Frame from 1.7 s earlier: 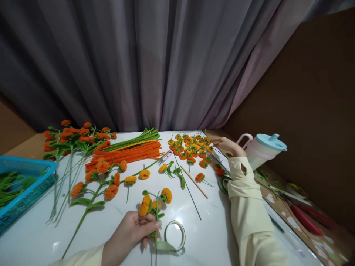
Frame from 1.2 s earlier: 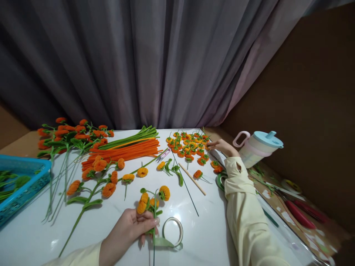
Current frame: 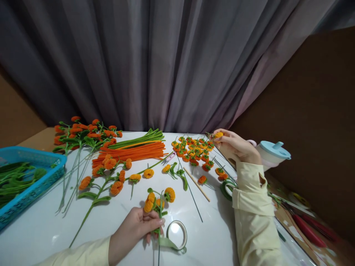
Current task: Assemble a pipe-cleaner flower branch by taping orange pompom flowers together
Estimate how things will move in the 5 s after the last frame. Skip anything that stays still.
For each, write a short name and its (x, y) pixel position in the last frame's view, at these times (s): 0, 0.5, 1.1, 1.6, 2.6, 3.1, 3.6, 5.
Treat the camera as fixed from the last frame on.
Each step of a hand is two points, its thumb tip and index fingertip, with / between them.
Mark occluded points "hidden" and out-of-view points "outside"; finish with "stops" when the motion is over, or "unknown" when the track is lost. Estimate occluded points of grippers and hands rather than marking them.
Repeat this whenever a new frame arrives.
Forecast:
yellow-orange pompom flower: (219, 135) (203, 148) (196, 203) (173, 210) (165, 210) (165, 211) (172, 171) (185, 197)
right hand: (214, 140)/(214, 136) (200, 144)/(200, 143) (192, 216)/(188, 207) (171, 221)/(161, 209) (174, 215)/(165, 209) (173, 215)/(164, 208) (176, 174)/(173, 169) (183, 203)/(177, 195)

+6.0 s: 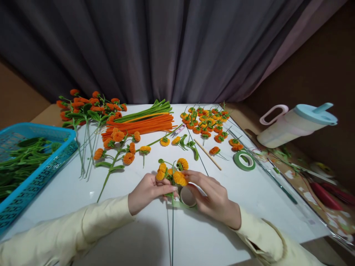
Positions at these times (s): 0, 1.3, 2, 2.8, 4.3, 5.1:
yellow-orange pompom flower: (180, 179) (180, 181) (180, 180) (179, 185) (177, 186) (176, 193)
right hand: (193, 185)/(184, 183) (180, 189)/(183, 191) (172, 207)/(169, 208) (169, 204)/(178, 222) (174, 206)/(173, 215) (171, 214)/(171, 220)

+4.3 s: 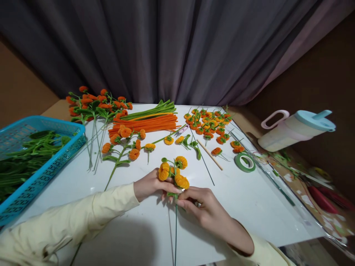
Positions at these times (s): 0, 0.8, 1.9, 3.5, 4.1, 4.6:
yellow-orange flower branch on a wire stem: (174, 180) (174, 178) (174, 180) (180, 181) (184, 180) (182, 182)
yellow-orange pompom flower: (181, 182) (181, 188) (181, 192) (184, 199) (175, 179) (171, 181)
left hand: (180, 192)/(180, 192) (180, 199)/(176, 195) (178, 204)/(177, 185) (177, 205)/(184, 200) (182, 190)/(178, 177) (175, 197)/(173, 183)
right hand: (178, 200)/(177, 208) (177, 206)/(175, 213) (176, 212)/(177, 218) (177, 221)/(173, 215) (180, 202)/(185, 213) (177, 199)/(181, 214)

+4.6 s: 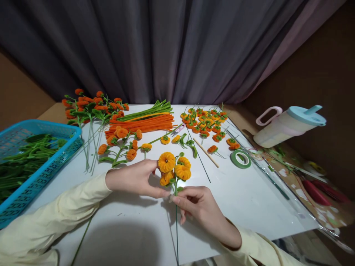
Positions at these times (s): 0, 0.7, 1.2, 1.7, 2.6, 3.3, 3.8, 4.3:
yellow-orange flower branch on a wire stem: (176, 180) (176, 179) (176, 178) (176, 175) (174, 163) (174, 165) (171, 168) (171, 171)
yellow-orange pompom flower: (166, 179) hidden hidden (162, 183) (162, 172) (161, 178) (176, 191) (184, 180)
left hand: (169, 194)/(168, 180) (172, 191)/(167, 191) (171, 189)/(169, 187) (163, 177)/(157, 175) (171, 171)/(172, 172) (166, 177)/(172, 173) (171, 188)/(173, 185) (174, 188)/(170, 187)
right hand: (172, 196)/(175, 210) (172, 195)/(173, 209) (170, 190)/(170, 204) (171, 190)/(172, 202) (171, 175)/(173, 185) (171, 183)/(173, 193) (169, 196)/(174, 202) (176, 189)/(177, 181)

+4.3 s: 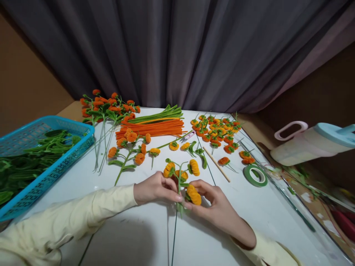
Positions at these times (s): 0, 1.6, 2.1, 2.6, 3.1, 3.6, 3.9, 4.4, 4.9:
yellow-orange pompom flower: (194, 194) hidden hidden outside (192, 188) (182, 187) (180, 193) stops
left hand: (182, 202)/(178, 199) (183, 197)/(180, 199) (183, 198)/(180, 199) (182, 196)/(182, 200) (181, 192)/(175, 202) (178, 196)/(172, 203) (177, 202)/(183, 201) (178, 205)/(182, 201) (180, 204)/(182, 203)

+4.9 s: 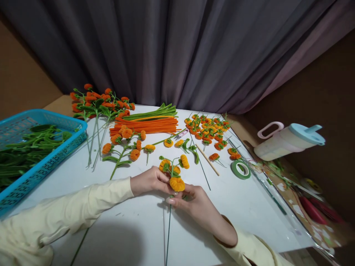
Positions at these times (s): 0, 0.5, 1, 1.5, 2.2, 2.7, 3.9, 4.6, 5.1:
yellow-orange flower branch on a wire stem: (172, 173) (174, 172) (173, 173) (172, 173) (172, 176) (171, 184) (182, 169) (179, 168) (176, 168)
yellow-orange pompom flower: (177, 184) (179, 184) (178, 186) (177, 185) (177, 194) (173, 204) (170, 177) (166, 181) (163, 183)
left hand: (175, 194)/(177, 194) (175, 193)/(177, 191) (176, 195)/(176, 190) (175, 195)/(178, 191) (175, 203)/(166, 198) (169, 215)/(169, 201) (175, 186)/(174, 175) (176, 183)/(179, 180) (174, 186)/(174, 184)
right hand: (167, 199)/(174, 204) (170, 197)/(172, 205) (169, 199)/(167, 197) (171, 199)/(169, 201) (172, 203)/(177, 209) (167, 216)/(162, 222) (178, 188)/(178, 196) (175, 185)/(171, 188) (173, 188)/(169, 189)

